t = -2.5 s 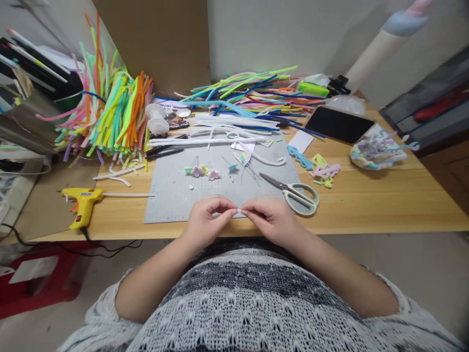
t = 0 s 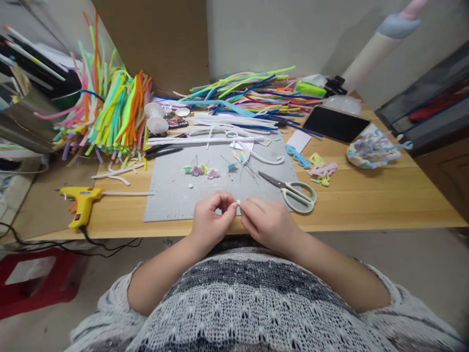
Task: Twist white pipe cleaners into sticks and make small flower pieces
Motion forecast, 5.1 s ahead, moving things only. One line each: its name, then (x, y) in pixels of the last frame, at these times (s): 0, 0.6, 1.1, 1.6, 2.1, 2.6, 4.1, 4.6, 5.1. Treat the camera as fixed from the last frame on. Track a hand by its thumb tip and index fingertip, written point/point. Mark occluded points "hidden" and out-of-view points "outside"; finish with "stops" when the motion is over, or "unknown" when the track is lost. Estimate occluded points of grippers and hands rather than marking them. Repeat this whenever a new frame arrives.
short white pipe cleaner piece: (238, 202) (244, 215) (243, 210) (242, 218) hidden hidden (232, 231) (236, 226) (239, 220)
left hand: (235, 204)/(235, 206) (242, 217)/(242, 219) (237, 216)/(243, 214) (236, 224)/(241, 221) (235, 224)/(240, 220) (235, 217)/(230, 225) (232, 230)/(235, 229) (236, 228)/(230, 234) (237, 224)/(237, 216)
right hand: (244, 215)/(243, 219) (243, 208)/(245, 209) (242, 211)/(244, 210) (241, 214)/(241, 217) (239, 220)/(243, 223) (237, 224)/(237, 228) (235, 228)/(237, 232) (238, 233)/(235, 238) (240, 222)/(240, 222)

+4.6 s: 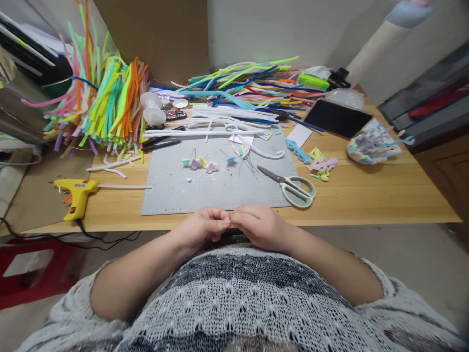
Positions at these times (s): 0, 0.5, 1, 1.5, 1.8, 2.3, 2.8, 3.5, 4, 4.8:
scissors with pale handles: (289, 185) (289, 185) (289, 185) (289, 185) (289, 185) (287, 185) (268, 198) (280, 197) (291, 194) (289, 192)
short white pipe cleaner piece: (233, 219) (236, 214) (232, 209) (233, 206) (230, 206) (222, 197) (235, 184) (271, 185) hidden hidden
left hand: (233, 222)/(227, 227) (235, 217)/(235, 209) (227, 210)/(233, 210) (231, 207)/(231, 207) (229, 207)/(227, 209) (223, 196)/(219, 201) (239, 184)/(232, 190) (270, 186)/(266, 184) (285, 178)/(282, 180) (199, 193)/(200, 197)
right hand: (235, 227)/(232, 232) (238, 216)/(238, 216) (232, 210)/(234, 211) (234, 210)/(234, 213) (254, 196)/(252, 194) (290, 196)/(293, 192) (259, 220)/(271, 198) (272, 207)/(282, 204) (280, 201)/(292, 206) (284, 199)/(298, 203)

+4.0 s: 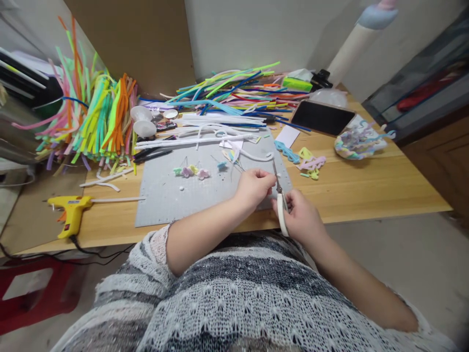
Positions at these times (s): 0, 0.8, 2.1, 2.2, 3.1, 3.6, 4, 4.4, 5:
scissors with pale handles: (280, 196) (278, 194) (276, 195) (276, 194) (274, 193) (272, 194) (274, 193) (275, 190) (265, 186)
left hand: (274, 180)/(271, 183) (192, 201)/(194, 204) (190, 202)/(194, 204) (191, 202)/(193, 205) (193, 204)/(194, 207) (195, 205)/(195, 209) (189, 211)/(194, 205) (188, 209)/(192, 202) (192, 213)/(195, 203)
right hand: (272, 203)/(284, 207) (277, 201)/(291, 203) (277, 202)/(290, 204) (278, 202)/(290, 204) (278, 202)/(289, 204) (278, 201)/(288, 204) (280, 200)/(290, 202) (285, 197)/(287, 193) (280, 195)/(282, 189)

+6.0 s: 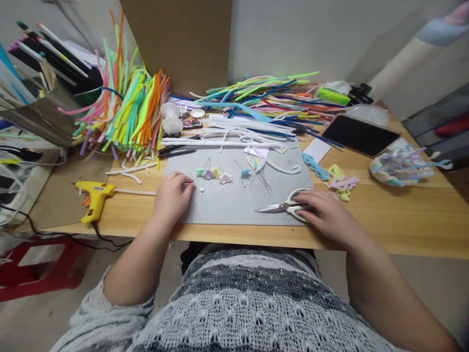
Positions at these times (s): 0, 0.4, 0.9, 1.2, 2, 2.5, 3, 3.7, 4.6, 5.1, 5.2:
scissors with pale handles: (286, 206) (295, 209) stops
short white pipe cleaner piece: (132, 176) (143, 175) (139, 180) (238, 217) (254, 214) (252, 214) (254, 223) (255, 215) (259, 223) stops
left hand: (192, 184)/(193, 186) (146, 170)/(146, 166) (132, 175)/(132, 177) (223, 216)/(225, 217) (243, 217)/(244, 218) (242, 217)/(241, 220) (250, 227)/(248, 229) (248, 220)/(249, 224) (252, 226)/(252, 230) (252, 218)/(250, 221) (253, 218)/(251, 221)
right hand: (298, 210)/(292, 201) (307, 210)/(298, 198) (311, 215)/(302, 206) (256, 225)/(249, 210) (264, 216)/(261, 225) (262, 215)/(257, 217) (260, 222)/(253, 222) (257, 220)/(253, 223) (258, 218)/(261, 228) (250, 219)/(256, 228) (250, 219)/(256, 226)

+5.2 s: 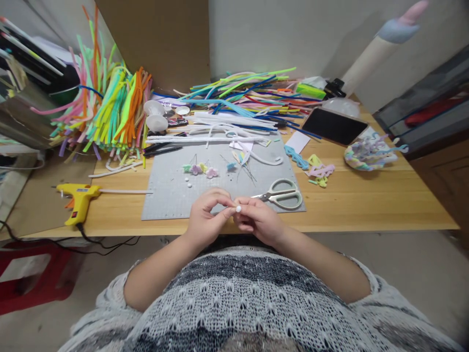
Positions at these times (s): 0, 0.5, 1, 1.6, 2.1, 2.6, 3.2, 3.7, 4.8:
short white pipe cleaner piece: (238, 208) (232, 203) (228, 216) (230, 215) (232, 215) (232, 215) (233, 216) (238, 212) hidden
left hand: (236, 207)/(235, 210) (226, 206)/(232, 207) (230, 216)/(228, 219) (229, 223)/(233, 223) (230, 220)/(232, 214) (233, 222)/(228, 226) (234, 217)/(237, 210) (234, 211)/(245, 207) (234, 204)/(227, 205)
right hand: (233, 207)/(240, 215) (232, 204)/(233, 209) (232, 219)/(234, 223) (232, 222)/(236, 226) (237, 218)/(237, 221) (236, 227)/(232, 231) (236, 214)/(233, 216) (233, 213)/(232, 209) (230, 212)/(232, 210)

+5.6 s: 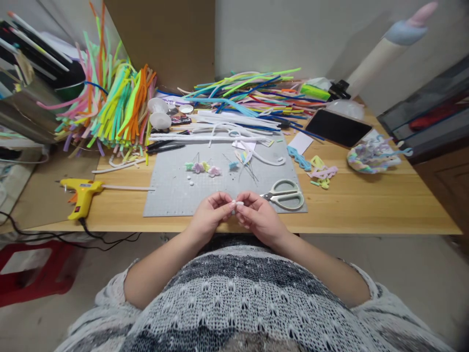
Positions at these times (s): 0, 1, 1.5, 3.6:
scissors with pale handles: (277, 196) (277, 196) (278, 194) (321, 197)
short white pipe cleaner piece: (238, 204) (250, 210) (249, 199) hidden
left hand: (237, 204)/(233, 206) (250, 216)/(246, 216) (249, 205)/(245, 202) (313, 184)/(305, 181)
right hand: (238, 207)/(239, 204) (256, 205)/(256, 201) (286, 202)/(277, 193) (313, 197)/(311, 206)

